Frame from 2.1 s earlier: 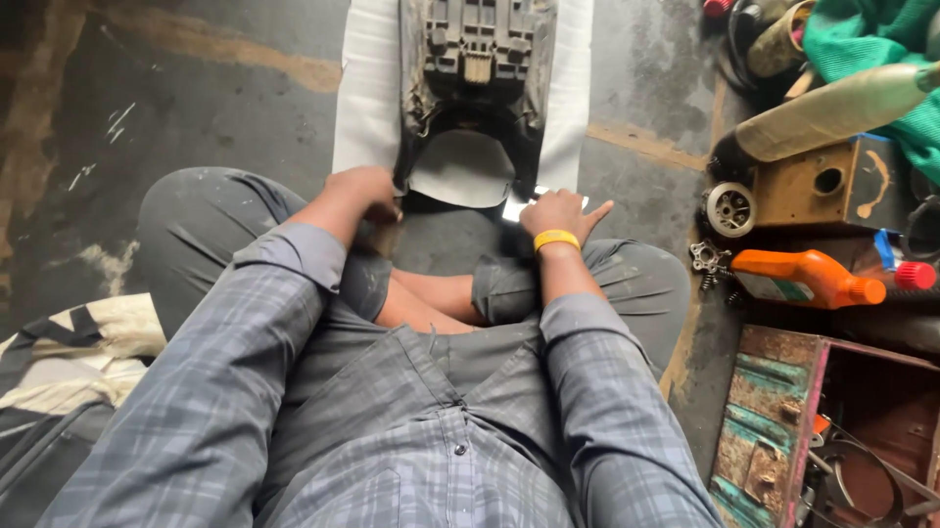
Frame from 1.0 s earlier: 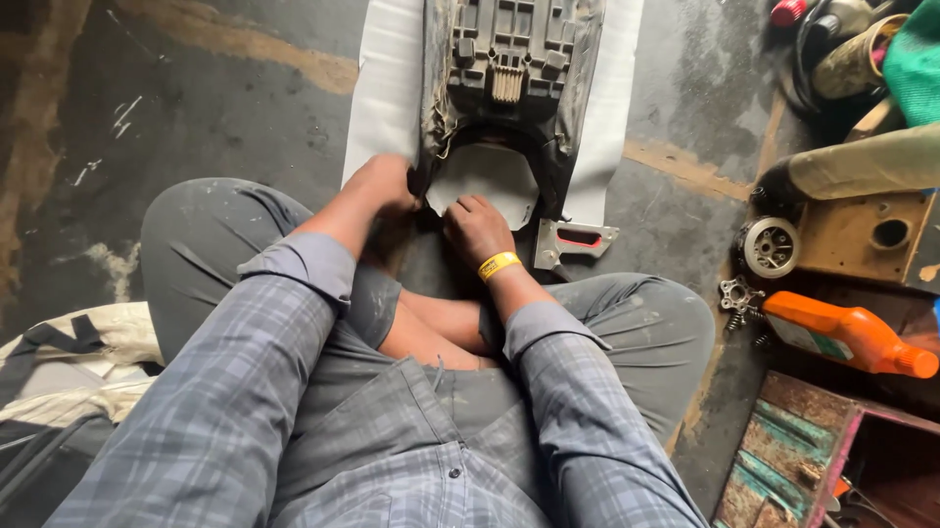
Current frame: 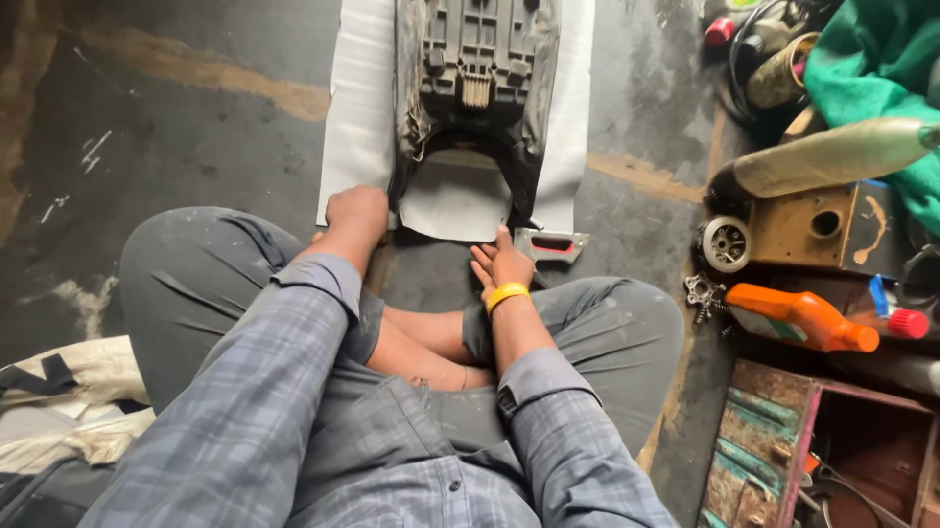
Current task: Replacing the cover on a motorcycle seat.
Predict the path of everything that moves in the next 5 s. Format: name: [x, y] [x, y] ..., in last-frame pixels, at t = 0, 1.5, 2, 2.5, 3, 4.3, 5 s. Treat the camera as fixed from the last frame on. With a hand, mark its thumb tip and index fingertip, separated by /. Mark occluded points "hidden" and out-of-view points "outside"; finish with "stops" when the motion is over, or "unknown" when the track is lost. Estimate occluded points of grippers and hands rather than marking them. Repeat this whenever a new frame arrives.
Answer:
motorcycle seat with black plastic base: [476, 81] [476, 80] [477, 76] [481, 77] [495, 42] [489, 84] [486, 88]
grey seat cover sheet: [455, 194] [458, 183] [466, 177] [469, 179] [472, 192] stops
silver staple gun with red handle: [551, 246] [551, 246] [551, 246] [543, 241] [545, 253] [410, 227] [420, 229]
left hand: [381, 220]/[375, 205] [389, 203]/[391, 201] [400, 176]/[397, 170] [398, 176]/[393, 169] [400, 189]/[392, 182] [405, 180]/[397, 177] [409, 179]/[400, 176]
right hand: [501, 224]/[493, 223] [420, 197]/[408, 206] [416, 193]/[404, 201] [530, 254]/[543, 242] [554, 258]/[558, 249] [431, 238]/[404, 220] [410, 211]/[409, 223]

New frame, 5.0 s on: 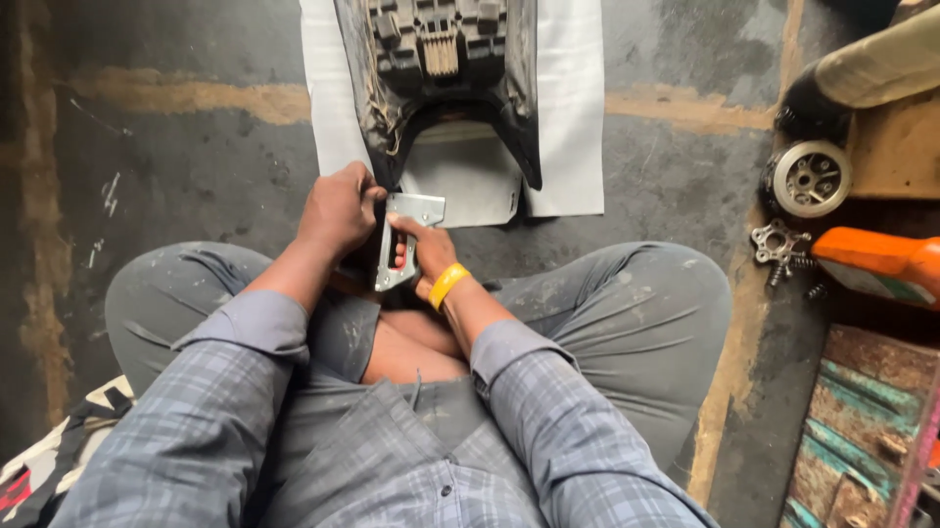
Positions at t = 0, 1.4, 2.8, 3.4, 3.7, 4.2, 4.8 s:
motorcycle seat with black plastic base: [439, 51] [440, 28] [426, 29] outside outside [434, 8] [437, 16]
grey seat cover sheet: [458, 173] [454, 148] [541, 81] [568, 31] [572, 26] [577, 60] [579, 60]
silver staple gun with red handle: [405, 238] hidden [518, 236] [549, 211] [548, 211] [552, 203] [560, 195]
left hand: [380, 187]/[369, 186] [527, 195]/[536, 192] [522, 162]/[543, 141] [541, 140]/[537, 149] [544, 139]/[541, 147] [538, 142]/[534, 145] [542, 141]/[534, 142]
right hand: [394, 219]/[397, 231] [706, 368]/[714, 358] [519, 277]/[527, 228] [526, 249]/[549, 207] [528, 251]/[553, 210] [531, 242]/[560, 201] [535, 231]/[564, 195]

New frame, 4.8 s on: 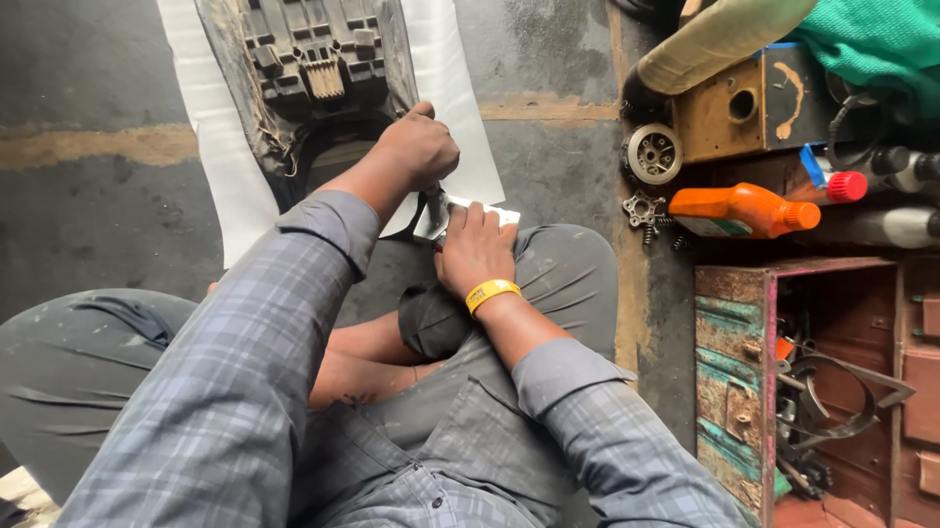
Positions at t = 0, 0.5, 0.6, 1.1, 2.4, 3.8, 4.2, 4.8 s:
motorcycle seat with black plastic base: [316, 66] [314, 69] [314, 67] [300, 64] [303, 104] [288, 99] [277, 102] [294, 95]
grey seat cover sheet: [452, 100] [444, 97] [443, 94] [433, 93] [339, 230] [289, 190] [290, 188] [327, 202]
silver staple gun with red handle: [457, 217] [461, 216] [453, 215] [442, 240] [509, 230] [509, 230] [509, 230] [490, 238]
left hand: [432, 172]/[425, 173] [430, 166]/[424, 171] [431, 169]/[426, 174] [417, 188]/[428, 182] [279, 268]/[241, 164] [256, 207]/[204, 163] [240, 194]/[222, 179] [258, 201]/[236, 179]
right hand: [440, 253]/[460, 216] [441, 248]/[459, 215] [447, 239]/[460, 217] [462, 244]/[464, 226] [432, 246]/[440, 238] [289, 182]/[282, 170] [334, 180]/[320, 156] [491, 256]/[501, 219]

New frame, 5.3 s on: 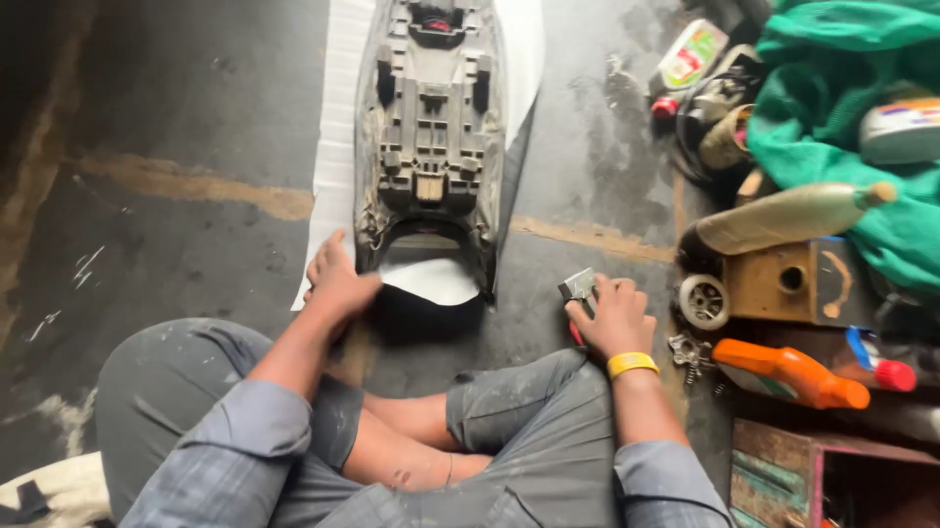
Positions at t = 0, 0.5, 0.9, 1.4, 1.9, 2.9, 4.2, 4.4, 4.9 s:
motorcycle seat with black plastic base: [433, 125] [424, 157] [426, 160] [429, 156] [428, 160] [430, 167] [421, 163] stops
grey seat cover sheet: [429, 279] [327, 227] [327, 224] [324, 219] [320, 227] [423, 268] [412, 252] [411, 256] [420, 258]
silver staple gun with red handle: [582, 296] [570, 266] [574, 258] [493, 294] [489, 294] [400, 340] [355, 300] [353, 308] [361, 312]
left hand: [375, 266]/[337, 221] [449, 265]/[452, 235] [492, 246]/[496, 242] [489, 247]/[492, 251] [487, 251]/[490, 254] [340, 288]/[341, 248] [341, 257]/[344, 241] [341, 264]/[349, 245] [350, 279]/[345, 266]
right hand: [580, 299]/[597, 272] [546, 306]/[587, 276] [563, 287]/[593, 257] [490, 331]/[508, 296] [491, 321]/[511, 295] [414, 332]/[405, 336] [368, 290]/[363, 298] [373, 295]/[368, 297] [383, 329]/[360, 302]

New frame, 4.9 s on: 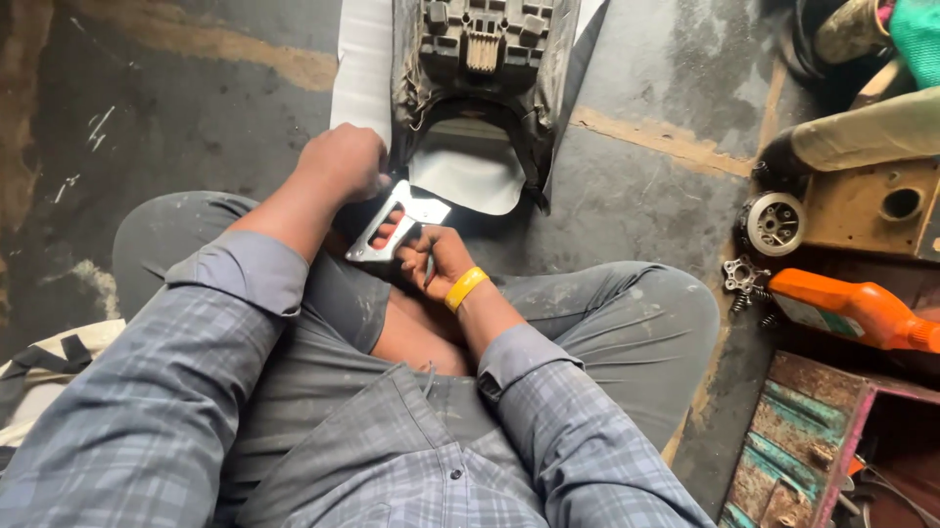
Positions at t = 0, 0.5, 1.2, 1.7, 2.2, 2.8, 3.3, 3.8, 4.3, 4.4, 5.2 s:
motorcycle seat with black plastic base: [482, 50] [483, 55] [480, 56] [496, 59] outside outside outside [431, 9] [412, 48] [408, 40] outside
grey seat cover sheet: [466, 169] [468, 166] [462, 166] [475, 192] [483, 181] [464, 165] outside [563, 13] [376, 169] [372, 162] [354, 127]
silver staple gun with red handle: [395, 224] [385, 219] [377, 229] [479, 269] [697, 172] [715, 202] stops
left hand: [384, 185]/[379, 169] [398, 164]/[378, 161] [409, 147]/[375, 161] [385, 127]/[380, 146] [436, 175]/[431, 200] [363, 142]/[382, 156] [328, 6]/[299, 6] [410, 126]/[370, 38] [500, 292]/[491, 269] [496, 281]/[491, 271] [563, 222]/[606, 159]
right hand: [417, 245]/[393, 212] [403, 237]/[381, 213] [428, 198]/[399, 221] [497, 245]/[481, 255] [659, 154]/[716, 148] outside [502, 71]/[497, 91] [398, 228]/[385, 216] [578, 203]/[567, 212] [580, 200]/[568, 206] [567, 159]/[550, 153]

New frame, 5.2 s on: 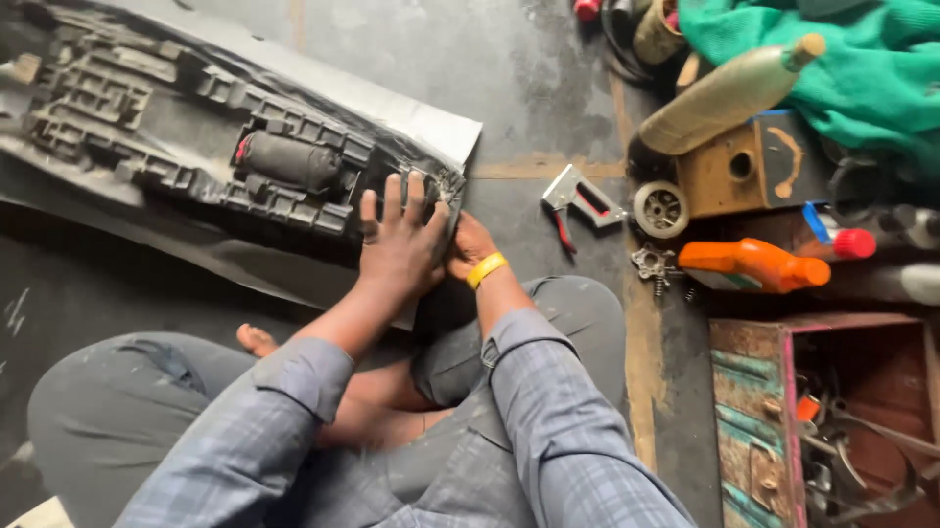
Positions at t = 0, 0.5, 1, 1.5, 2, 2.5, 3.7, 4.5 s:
motorcycle seat with black plastic base: [206, 132] [214, 118] [223, 132] [209, 132] [215, 123] [179, 131] [131, 107] [210, 180]
grey seat cover sheet: [235, 252] [228, 231] [244, 242] [225, 247] [210, 237] [167, 235] [139, 225] [200, 267]
left hand: [437, 261]/[440, 200] [424, 259]/[441, 207] [421, 261]/[431, 198] [422, 262]/[427, 213] [416, 265]/[414, 215] [382, 267]/[365, 205] [340, 212]/[335, 177] [330, 234]/[330, 207]
right hand: [440, 206]/[425, 207] [446, 209]/[439, 209] [440, 211]/[438, 218] [443, 219]/[441, 224] [449, 204]/[432, 212] [401, 206]/[396, 208] [343, 225]/[327, 223] [361, 232]/[349, 243]

